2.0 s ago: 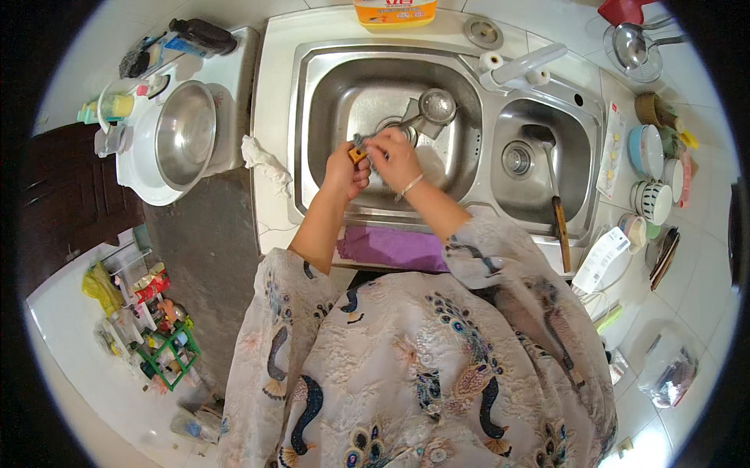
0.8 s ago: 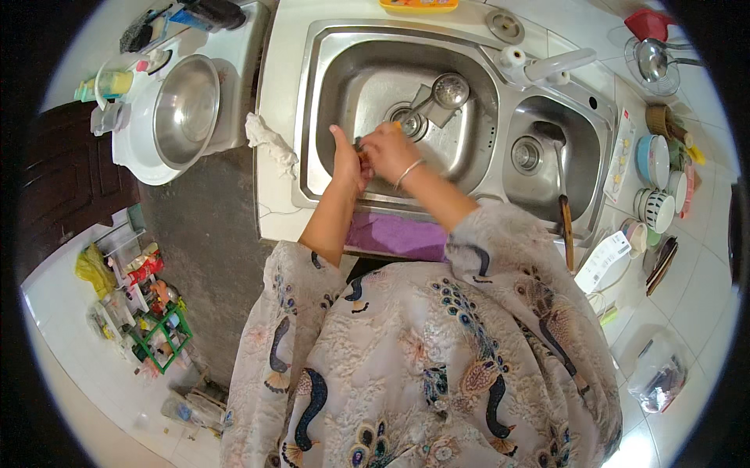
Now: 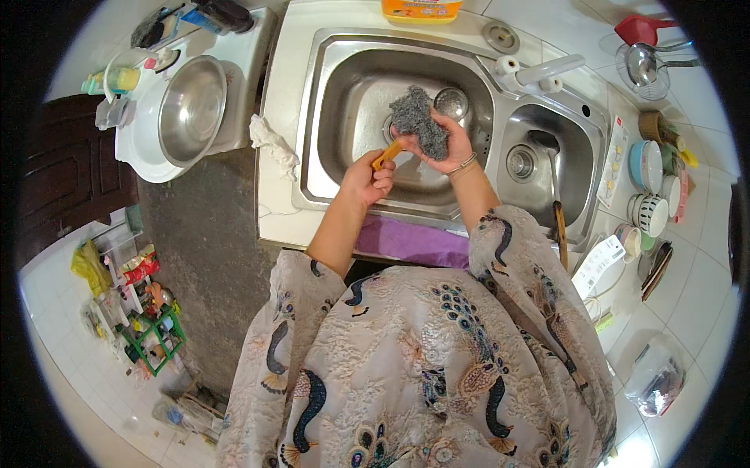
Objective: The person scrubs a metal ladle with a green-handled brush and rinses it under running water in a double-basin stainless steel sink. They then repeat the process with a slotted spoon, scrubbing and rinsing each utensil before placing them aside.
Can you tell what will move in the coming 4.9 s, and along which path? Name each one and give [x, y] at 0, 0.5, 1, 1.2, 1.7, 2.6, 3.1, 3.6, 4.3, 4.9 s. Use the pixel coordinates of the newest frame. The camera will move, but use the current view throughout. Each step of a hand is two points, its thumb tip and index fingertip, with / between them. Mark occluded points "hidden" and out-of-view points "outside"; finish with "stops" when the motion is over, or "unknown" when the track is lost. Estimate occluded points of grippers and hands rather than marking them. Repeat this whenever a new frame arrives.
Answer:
slotted spoon with orange handle: [412, 135] [413, 124] [409, 119] [409, 118] [408, 111] [407, 114] [408, 121] stops
gray steel wool scrubber: [420, 122] [398, 127] [375, 134] [397, 125] [406, 136] [375, 145] [372, 140] [407, 135] [421, 128] [372, 150]
left hand: [376, 150]/[393, 152] [354, 133]/[379, 146] [356, 130]/[367, 137] [365, 139]/[373, 143] [373, 137]/[381, 144] [370, 145]/[380, 149] [363, 140]/[373, 148] [372, 148]/[385, 154] [358, 142]/[388, 155] [331, 138]/[386, 142]
right hand: [435, 113]/[411, 105] [395, 137]/[394, 132] [382, 141]/[379, 137] [403, 129]/[400, 124] [403, 145]/[405, 141] [379, 155]/[379, 151] [382, 150]/[380, 140] [400, 136]/[401, 135] [405, 136]/[406, 137] [381, 154]/[385, 153]

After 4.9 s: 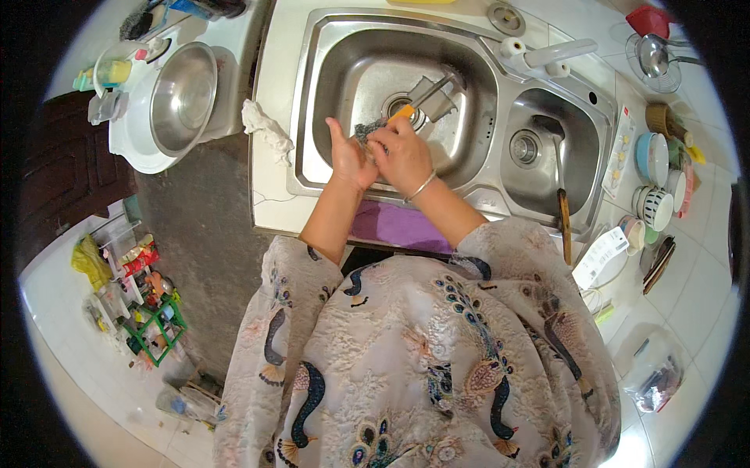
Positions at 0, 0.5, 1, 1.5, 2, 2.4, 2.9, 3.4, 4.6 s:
slotted spoon with orange handle: [414, 105] [415, 109] [420, 121] [423, 126] [425, 122] [421, 118] [419, 118] [412, 123] [423, 129]
gray steel wool scrubber: [370, 132] [423, 105] [435, 116] [416, 131] [429, 126] [395, 127] [413, 131] hidden hidden
left hand: [328, 120]/[386, 124] [338, 114]/[383, 122] [387, 156]/[387, 148] [392, 158]/[392, 147] [390, 139]/[399, 145] [383, 140]/[394, 146] [384, 134]/[392, 146] [375, 141]/[382, 152] [377, 160]/[391, 170]
right hand: [380, 136]/[384, 136] [410, 107]/[412, 107] [421, 120]/[421, 115] [410, 130]/[409, 130] [426, 123]/[427, 117] [404, 137]/[405, 131] [404, 135]/[404, 130] [403, 136]/[403, 135] [511, 51]/[517, 48]

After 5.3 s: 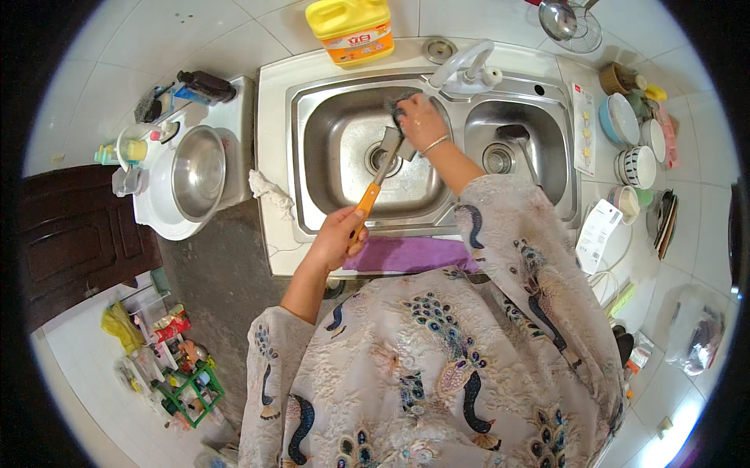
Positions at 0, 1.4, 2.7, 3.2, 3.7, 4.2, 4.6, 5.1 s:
slotted spoon with orange handle: [384, 170] [370, 161] [458, 117] [418, 114] [379, 137] [408, 127] [463, 116] [456, 118]
gray steel wool scrubber: [401, 115] [418, 181] stops
left hand: [359, 209]/[369, 213] [340, 218]/[338, 215] [442, 126]/[450, 109] [364, 134]/[356, 120] [333, 166]/[327, 176] [341, 134]/[340, 140] [381, 108]/[384, 115] [424, 99]/[404, 108]
right hand: [404, 123]/[400, 113] [436, 86]/[410, 99] [546, 119]/[525, 109] [498, 105]/[486, 102] [429, 101]/[430, 93] [484, 96]/[475, 82] [545, 99]/[536, 84] [534, 114]/[531, 99]

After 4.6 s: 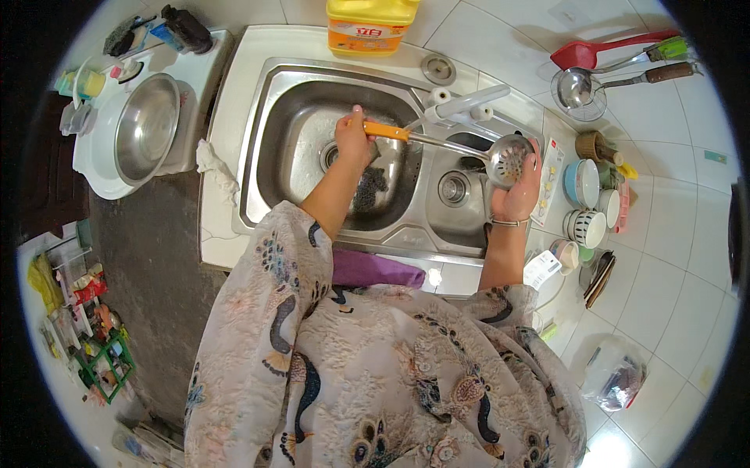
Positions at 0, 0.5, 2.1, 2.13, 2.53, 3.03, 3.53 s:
slotted spoon with orange handle: [443, 143] [435, 142] [350, 178] [349, 178] [333, 167] [347, 165] [440, 184]
left hand: [358, 108]/[358, 114] [406, 112]/[380, 113] [314, 204]/[322, 217] [314, 205]/[322, 217] [289, 208]/[291, 183] [284, 208]/[287, 184] [367, 214]/[376, 189]
right hand: [532, 155]/[528, 137] [518, 166]/[518, 150] [420, 115]/[423, 100] [428, 111]/[429, 97] [429, 99]/[439, 88] [417, 160]/[426, 126] [509, 198]/[519, 178]

